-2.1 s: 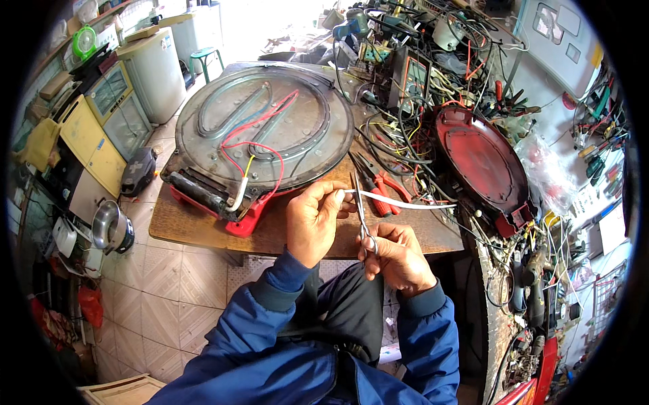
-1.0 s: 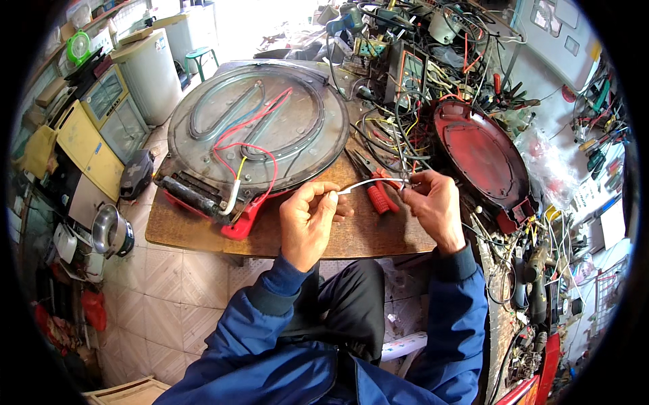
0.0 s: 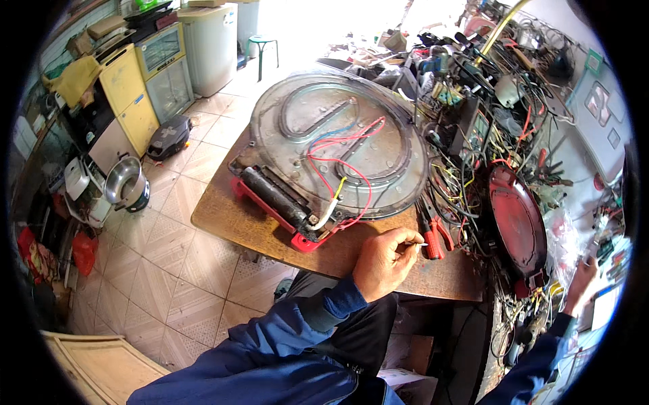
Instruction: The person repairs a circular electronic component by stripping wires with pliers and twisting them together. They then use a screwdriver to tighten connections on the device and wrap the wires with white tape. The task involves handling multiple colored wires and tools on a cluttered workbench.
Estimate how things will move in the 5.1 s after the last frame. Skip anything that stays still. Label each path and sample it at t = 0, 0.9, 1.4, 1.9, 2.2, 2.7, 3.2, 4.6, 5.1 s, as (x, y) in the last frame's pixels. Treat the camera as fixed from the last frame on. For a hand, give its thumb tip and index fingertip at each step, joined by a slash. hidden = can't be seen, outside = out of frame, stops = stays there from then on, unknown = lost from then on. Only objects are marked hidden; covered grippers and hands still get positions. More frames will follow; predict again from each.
metal scissors: (422, 218) (407, 221) (410, 226) (410, 226) (410, 226) (410, 226) hidden hidden hidden
short white sleeve piece: (420, 244) (308, 252) (367, 259) (389, 248) (383, 239) (386, 241) (387, 156) (387, 166) (382, 167)
red wire: (352, 166) (352, 166) (352, 166) (352, 166) (352, 166) (384, 180) (363, 164) stops
left hand: (414, 245)/(418, 237) (301, 254)/(309, 236) (351, 256)/(352, 251) (362, 242)/(368, 234) (347, 216)/(374, 208) (370, 191)/(373, 181) (355, 168)/(358, 163) (360, 172)/(363, 170) (353, 177)/(364, 165)
right hand: (577, 259)/(583, 253) (412, 233)/(416, 234) (359, 279)/(360, 241) (392, 252)/(391, 244) (387, 238)/(384, 237) (379, 240)/(381, 239) (396, 151)/(395, 150) (390, 169)/(385, 161) (386, 171)/(381, 163)

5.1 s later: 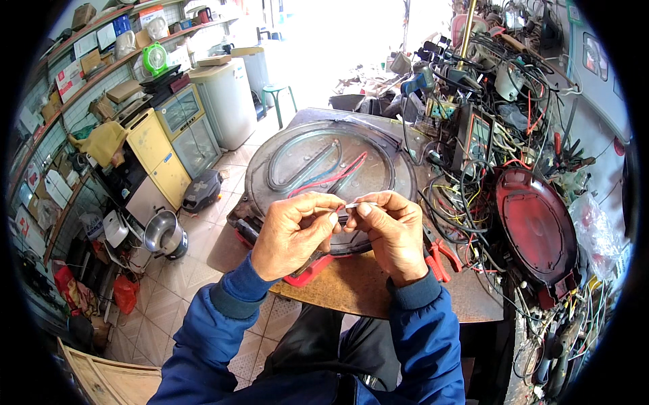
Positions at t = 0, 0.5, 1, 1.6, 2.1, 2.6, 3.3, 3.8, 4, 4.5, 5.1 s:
short white sleeve piece: (359, 205) (358, 204) (359, 206) (358, 205) (359, 207) (359, 207) (359, 212) (363, 213) (370, 209) (366, 215) (379, 211)
right hand: (363, 208)/(359, 201) (364, 204)/(359, 200) (365, 205)/(359, 202) (363, 206)/(358, 201) (363, 207)/(358, 202) (363, 206)/(358, 202) (357, 209)/(359, 214) (353, 213)/(351, 212) (361, 210)/(356, 207) (358, 221)/(354, 209) (367, 216)/(363, 208)

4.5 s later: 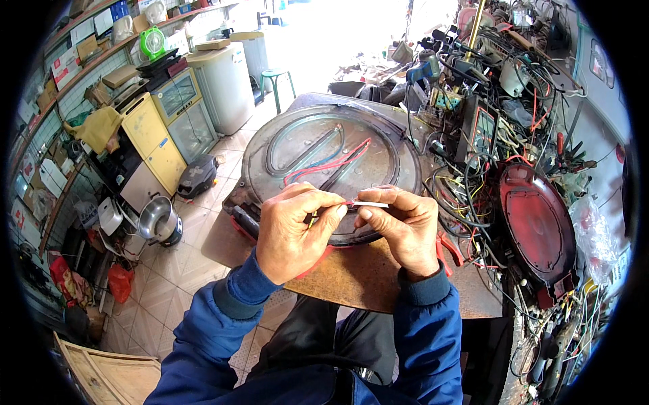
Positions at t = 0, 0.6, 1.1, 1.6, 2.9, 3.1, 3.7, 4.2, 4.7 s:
short white sleeve piece: (371, 205) (385, 201) (373, 216) (377, 216) (359, 213) (358, 205) hidden hidden hidden
red wire: (346, 204) (345, 203) (351, 215) (351, 211) (345, 212) (379, 208) (327, 177) (308, 188) (301, 184)
left hand: (341, 209)/(341, 201) (343, 210)/(345, 199) (342, 216)/(347, 208) (338, 214)/(342, 205) (337, 212)/(338, 205) (332, 209)/(334, 202) (328, 222)/(333, 206) (291, 199)/(297, 197) (293, 192)/(292, 195)
right hand: (363, 211)/(359, 198) (372, 206)/(369, 197) (361, 220)/(358, 214) (361, 221)/(360, 214) (352, 220)/(352, 210) (360, 216)/(362, 201) (347, 227)/(342, 220) (368, 266)/(383, 252) (548, 367)/(565, 356)

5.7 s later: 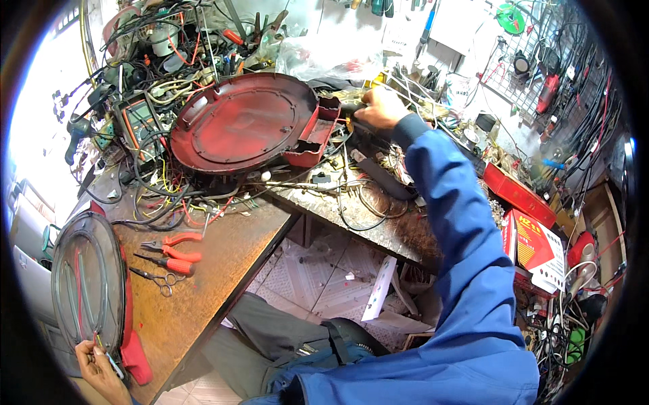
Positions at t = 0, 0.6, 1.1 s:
red wire: (87, 338) (83, 352) (100, 347)
dark olive power tool: (357, 110) (351, 124) (351, 124)
left hand: (96, 348)/(90, 341) (94, 362)/(89, 354) (102, 358)/(98, 348)
right hand: (359, 107)/(369, 96) (524, 103)/(518, 93) (400, 284)/(383, 255)

